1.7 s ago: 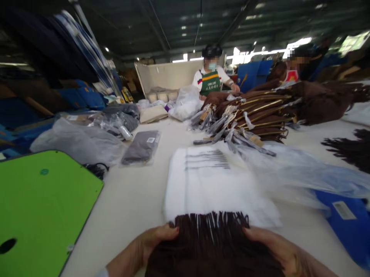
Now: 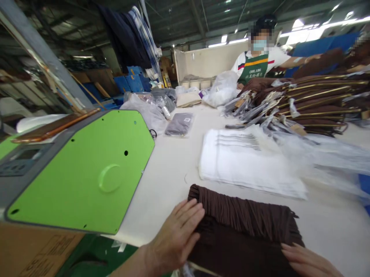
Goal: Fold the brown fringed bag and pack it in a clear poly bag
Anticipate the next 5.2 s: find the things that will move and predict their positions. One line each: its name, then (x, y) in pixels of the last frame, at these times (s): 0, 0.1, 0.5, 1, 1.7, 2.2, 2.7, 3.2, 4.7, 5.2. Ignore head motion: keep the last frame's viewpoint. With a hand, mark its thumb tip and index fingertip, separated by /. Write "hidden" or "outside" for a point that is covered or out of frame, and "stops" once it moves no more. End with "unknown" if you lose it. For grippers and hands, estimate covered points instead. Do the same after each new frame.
brown fringed bag: (243, 235) (238, 236) (224, 220) (234, 227) (245, 214) stops
small clear printed poly bag: hidden hidden hidden hidden hidden (334, 172) (315, 172) (289, 195) (275, 230) (248, 221)
left hand: (198, 237)/(208, 214) (188, 217)/(196, 202) (181, 191)/(183, 185) (189, 183)/(191, 179) (210, 173)/(212, 164) (205, 174)/(208, 165) (206, 173)/(209, 165) (287, 200)/(262, 178) (254, 221)/(269, 232) (220, 210)/(216, 212)

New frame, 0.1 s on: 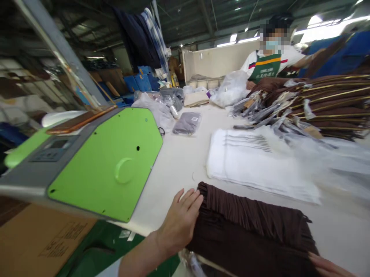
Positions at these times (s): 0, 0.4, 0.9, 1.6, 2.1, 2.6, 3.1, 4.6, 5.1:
brown fringed bag: (251, 235) (237, 219) (248, 226) (259, 214) stops
small clear printed poly bag: hidden hidden hidden hidden (366, 177) (341, 177) (311, 197) (296, 230) (264, 220)
left hand: (201, 212)/(209, 198) (193, 187)/(194, 182) (201, 180)/(202, 176) (221, 171)/(223, 163) (216, 172)/(220, 164) (217, 172)/(220, 164) (309, 200)/(279, 179) (273, 219)/(287, 233) (234, 207)/(230, 209)

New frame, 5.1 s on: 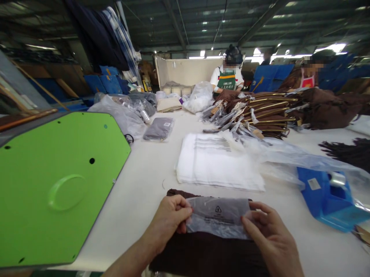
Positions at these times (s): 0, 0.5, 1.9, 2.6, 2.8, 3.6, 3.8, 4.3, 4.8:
brown fringed bag: (205, 248) (205, 248) (212, 235) (215, 241) (213, 233) (214, 226) (214, 227) (217, 228) (216, 230)
left hand: (194, 210)/(191, 213) (191, 208)/(200, 199) unknown
right hand: (245, 217)/(250, 205) (234, 223)/(228, 213) (209, 228)/(206, 205) (213, 225)/(209, 203) (201, 228)/(197, 205) (203, 230)/(197, 206) (203, 230)/(197, 206) (202, 226)/(197, 205) (213, 220)/(198, 206)

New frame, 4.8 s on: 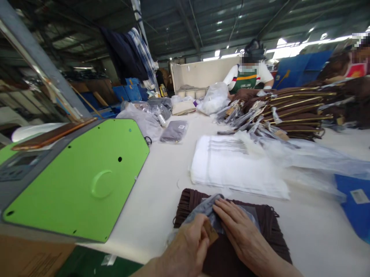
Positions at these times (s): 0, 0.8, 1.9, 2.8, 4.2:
brown fringed bag: (231, 235) hidden (227, 200) stops
large clear poly bag: hidden (226, 159) (225, 160) (225, 160) (232, 167)
left hand: (201, 240)/(210, 224) (213, 179)/(211, 168) (214, 165)/(206, 162) (189, 165)/(188, 170) (191, 186)/(192, 179)
right hand: (228, 223)/(212, 207) (230, 175)/(229, 172) (233, 171)/(242, 170) (266, 179)/(259, 181) (271, 197)/(265, 201)

